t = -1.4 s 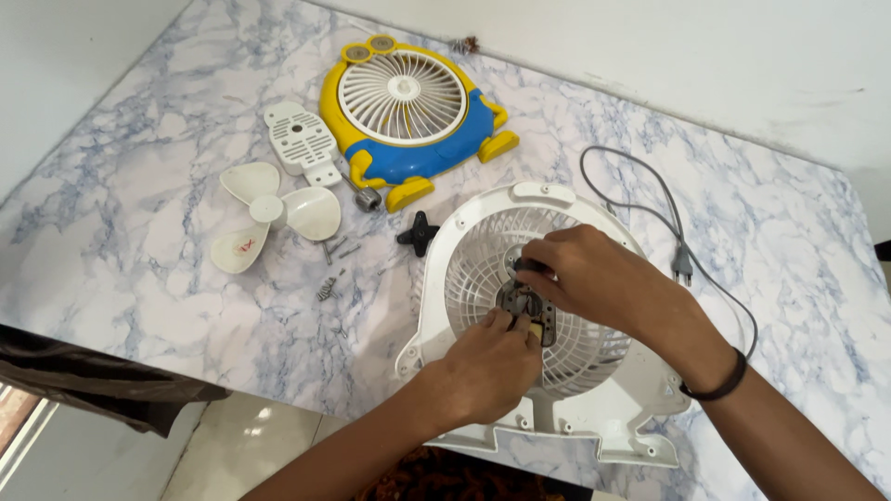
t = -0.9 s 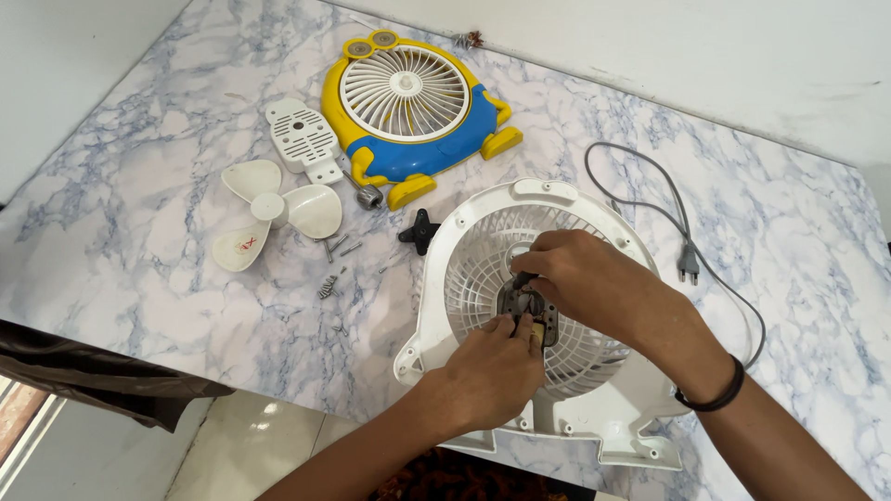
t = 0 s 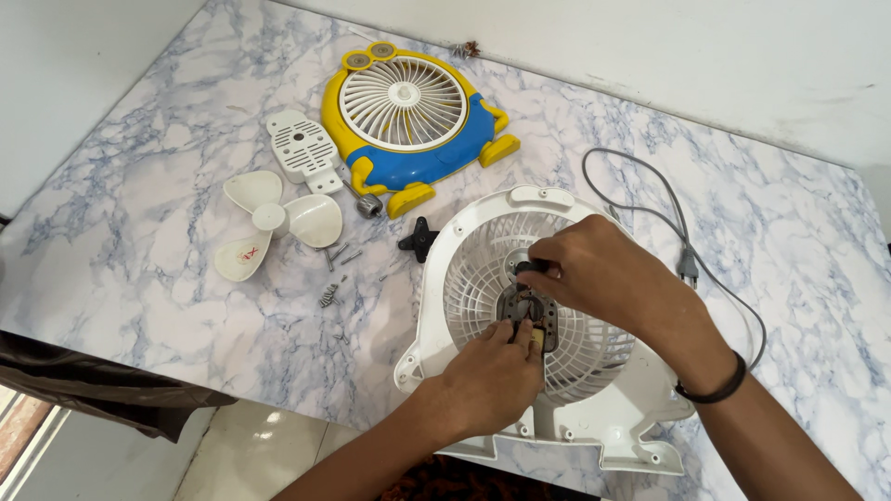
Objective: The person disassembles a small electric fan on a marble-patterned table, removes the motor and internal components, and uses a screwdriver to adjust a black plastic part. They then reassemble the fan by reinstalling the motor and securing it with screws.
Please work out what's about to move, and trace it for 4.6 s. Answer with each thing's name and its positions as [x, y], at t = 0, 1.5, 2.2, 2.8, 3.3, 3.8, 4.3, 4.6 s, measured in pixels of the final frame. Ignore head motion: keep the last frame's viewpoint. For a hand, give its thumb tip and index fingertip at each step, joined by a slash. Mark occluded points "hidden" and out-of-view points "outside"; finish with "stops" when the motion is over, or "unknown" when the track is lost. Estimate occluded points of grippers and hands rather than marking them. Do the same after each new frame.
left hand: [521, 379]/[526, 341] [485, 298]/[494, 296] [483, 315]/[481, 317] [476, 321]/[480, 321] stops
right hand: [527, 281]/[543, 272] [535, 287]/[531, 266] [534, 286]/[544, 269] [526, 281]/[544, 269] [530, 283]/[547, 270] [528, 286]/[542, 270] [527, 284]/[548, 270] [529, 294]/[519, 275]

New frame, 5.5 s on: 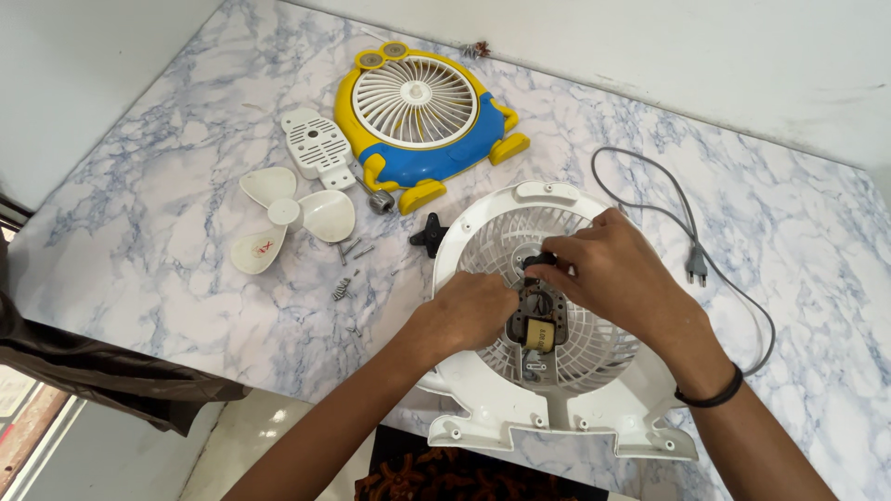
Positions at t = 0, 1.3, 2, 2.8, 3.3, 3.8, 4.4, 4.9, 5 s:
small black-handled screwdriver: [539, 262] [534, 265] [552, 262] [552, 263] [554, 261] [559, 260] [557, 261] stops
white fan housing with motor: [547, 319] [547, 319] [566, 316] stops
left hand: [490, 321]/[491, 316] [494, 327]/[489, 315] [510, 311]/[513, 304] stops
right hand: [537, 279]/[555, 271] [535, 285]/[538, 264] [549, 277]/[554, 262] [560, 277]/[555, 259] [565, 278]/[554, 255] [566, 273]/[561, 253] [561, 274]/[556, 258] [564, 277]/[553, 257] [557, 277]/[549, 260]

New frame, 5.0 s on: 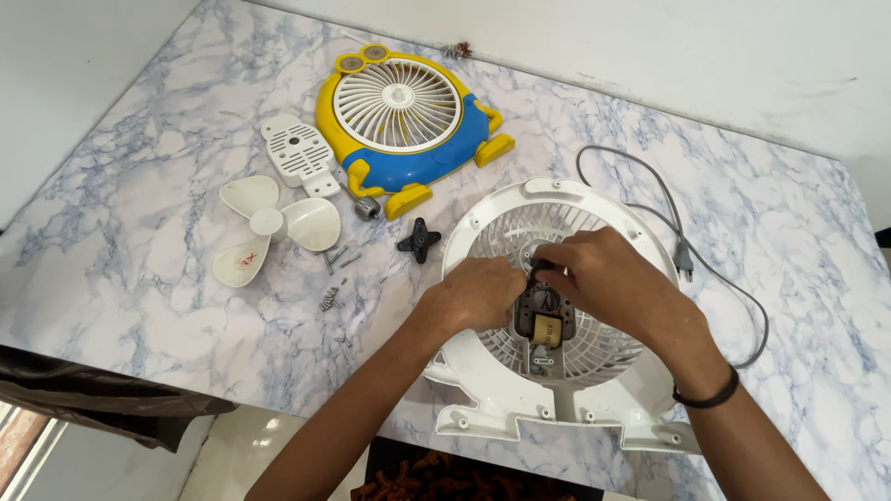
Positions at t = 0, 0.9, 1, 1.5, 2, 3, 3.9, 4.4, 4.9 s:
small black-handled screwdriver: [540, 264] [541, 270] [543, 260] [541, 264] [537, 270] [538, 273] [604, 248] [606, 267] [592, 283]
left hand: [501, 311]/[501, 300] [499, 311]/[500, 302] [501, 312]/[503, 300] [501, 312]/[503, 299] [504, 313]/[500, 302] [508, 316]/[503, 301] [513, 316]/[504, 295] stops
right hand: [545, 277]/[537, 260] [565, 270]/[538, 254] [553, 275]/[545, 253] [570, 268]/[543, 251] [556, 273]/[538, 258] [547, 280]/[537, 266] [609, 258]/[610, 242] [613, 274]/[612, 254] [604, 283]/[584, 271]

